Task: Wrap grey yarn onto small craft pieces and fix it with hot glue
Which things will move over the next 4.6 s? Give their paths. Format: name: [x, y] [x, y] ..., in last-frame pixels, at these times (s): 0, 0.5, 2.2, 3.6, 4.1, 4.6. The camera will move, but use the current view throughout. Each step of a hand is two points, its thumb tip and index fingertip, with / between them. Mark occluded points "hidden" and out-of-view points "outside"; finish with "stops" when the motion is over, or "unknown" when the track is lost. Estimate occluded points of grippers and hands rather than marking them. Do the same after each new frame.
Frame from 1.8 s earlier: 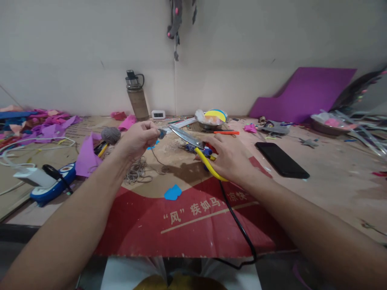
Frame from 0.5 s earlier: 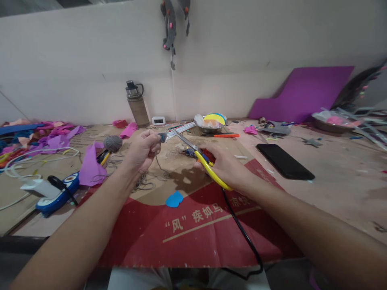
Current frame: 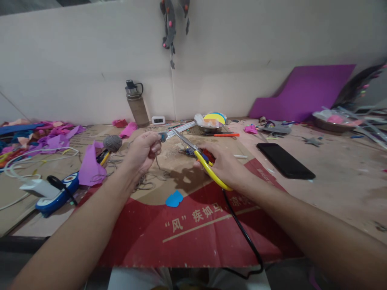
scissors with yellow and red handles: [198, 152] [198, 153] [191, 179] stops
blue hot glue gun: [202, 155] [202, 155] [203, 149] [203, 129] [205, 127] [208, 141]
small craft piece wrapped in grey yarn: [163, 137] [166, 137] [161, 134] [162, 136] [162, 136] [173, 141]
left hand: [162, 138]/[153, 141] [165, 138]/[160, 139] [161, 133]/[158, 133] [162, 138]/[156, 140] [162, 138]/[156, 140] [173, 143]/[165, 147]
right hand: [194, 164]/[195, 152] [193, 164]/[196, 156] [203, 154]/[210, 156] [204, 147]/[201, 139] [205, 147]/[204, 140] [205, 150]/[211, 151]

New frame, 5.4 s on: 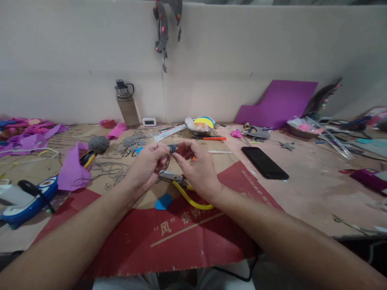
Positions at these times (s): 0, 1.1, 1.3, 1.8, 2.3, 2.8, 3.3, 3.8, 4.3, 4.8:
left hand: [171, 149]/[164, 157] [170, 152]/[169, 155] [169, 151]/[169, 154] [172, 153]/[172, 154] [170, 152]/[170, 155] [170, 153]/[168, 156] [171, 153]/[167, 157] [172, 151]/[165, 158] [174, 152]/[172, 156] [173, 153]/[167, 158]
right hand: [174, 153]/[176, 148] [179, 151]/[177, 152] [179, 150]/[179, 152] [181, 152]/[181, 154] [179, 149]/[177, 152] [181, 149]/[179, 152] [180, 149]/[178, 153] [180, 148]/[178, 150] [175, 155]/[177, 155] [180, 149]/[179, 155]

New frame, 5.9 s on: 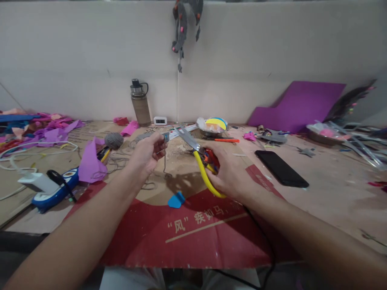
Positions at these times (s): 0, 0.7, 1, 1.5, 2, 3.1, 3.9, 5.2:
scissors with yellow and red handles: [200, 152] [198, 157] [198, 156] [199, 156] [204, 154] [213, 149] [199, 176] [199, 176]
small craft piece wrapped in grey yarn: [166, 137] [170, 140] [171, 142] [171, 141] [166, 136] [174, 140] [181, 140] [148, 123]
left hand: [165, 138]/[162, 138] [169, 141]/[167, 141] [171, 141]/[167, 140] [170, 141]/[167, 140] [167, 137]/[162, 137] [174, 139]/[172, 142] [181, 141]/[178, 140] [148, 124]/[144, 122]
right hand: [205, 168]/[200, 149] [205, 167]/[197, 150] [205, 167]/[197, 152] [205, 166]/[198, 152] [209, 169]/[204, 157] [212, 159]/[208, 147] [174, 149]/[179, 138] [209, 157]/[214, 159]

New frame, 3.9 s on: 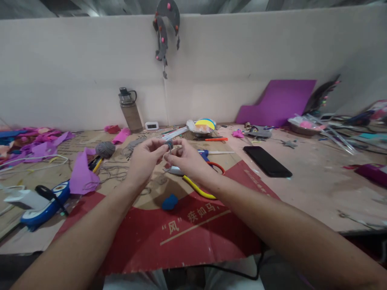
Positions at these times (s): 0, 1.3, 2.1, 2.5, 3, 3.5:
blue hot glue gun: [202, 154] [200, 153] [197, 138] [195, 127] [186, 137] [185, 139]
small craft piece wrapped in grey yarn: [170, 144] [137, 131] [148, 135] [154, 137] [156, 138] [157, 139]
left hand: [170, 145]/[167, 144] [137, 132]/[133, 130] [149, 138]/[145, 137] [155, 139]/[150, 139] [157, 140]/[153, 141] [159, 140]/[154, 141]
right hand: [164, 154]/[168, 143] [201, 157]/[206, 159] unknown

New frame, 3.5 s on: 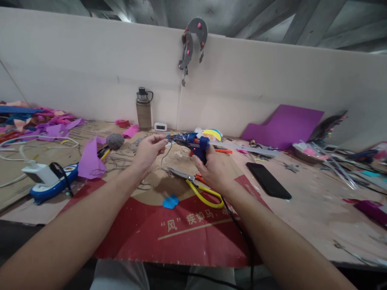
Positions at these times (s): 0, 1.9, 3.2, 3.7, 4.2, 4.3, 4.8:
blue hot glue gun: [196, 143] hidden [216, 162] stops
small craft piece wrapped in grey yarn: [169, 139] [170, 140] [176, 144] [180, 146] stops
left hand: [170, 140]/[166, 140] [171, 143]/[167, 141] [177, 146]/[175, 142] [181, 147]/[180, 145] [183, 148]/[179, 147] stops

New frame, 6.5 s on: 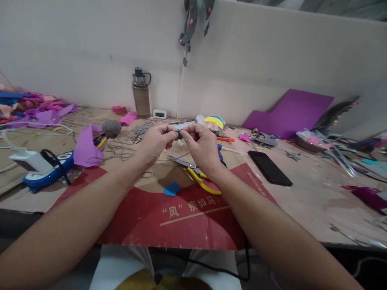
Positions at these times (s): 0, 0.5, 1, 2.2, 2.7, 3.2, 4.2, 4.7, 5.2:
blue hot glue gun: [220, 149] [220, 149] [220, 149] [220, 149] [220, 149] [212, 132] [233, 111] [229, 82] [209, 107]
small craft piece wrapped in grey yarn: [180, 135] [184, 133] [179, 137] [170, 126] [158, 120] [159, 124] [163, 132] [160, 131] [158, 133]
left hand: [179, 134]/[177, 137] [183, 133]/[182, 134] [179, 137]/[178, 138] [169, 126]/[169, 126] [156, 120]/[156, 120] [159, 123]/[159, 126] [165, 132]/[163, 134] [160, 130]/[160, 132] [159, 131]/[157, 133]
right hand: [183, 131]/[183, 135] [187, 130]/[187, 135] [183, 134]/[183, 136] [172, 149]/[169, 154] [207, 139]/[208, 142] [208, 144]/[210, 145] [204, 141]/[209, 136] [200, 129]/[205, 122] [195, 143]/[192, 137]

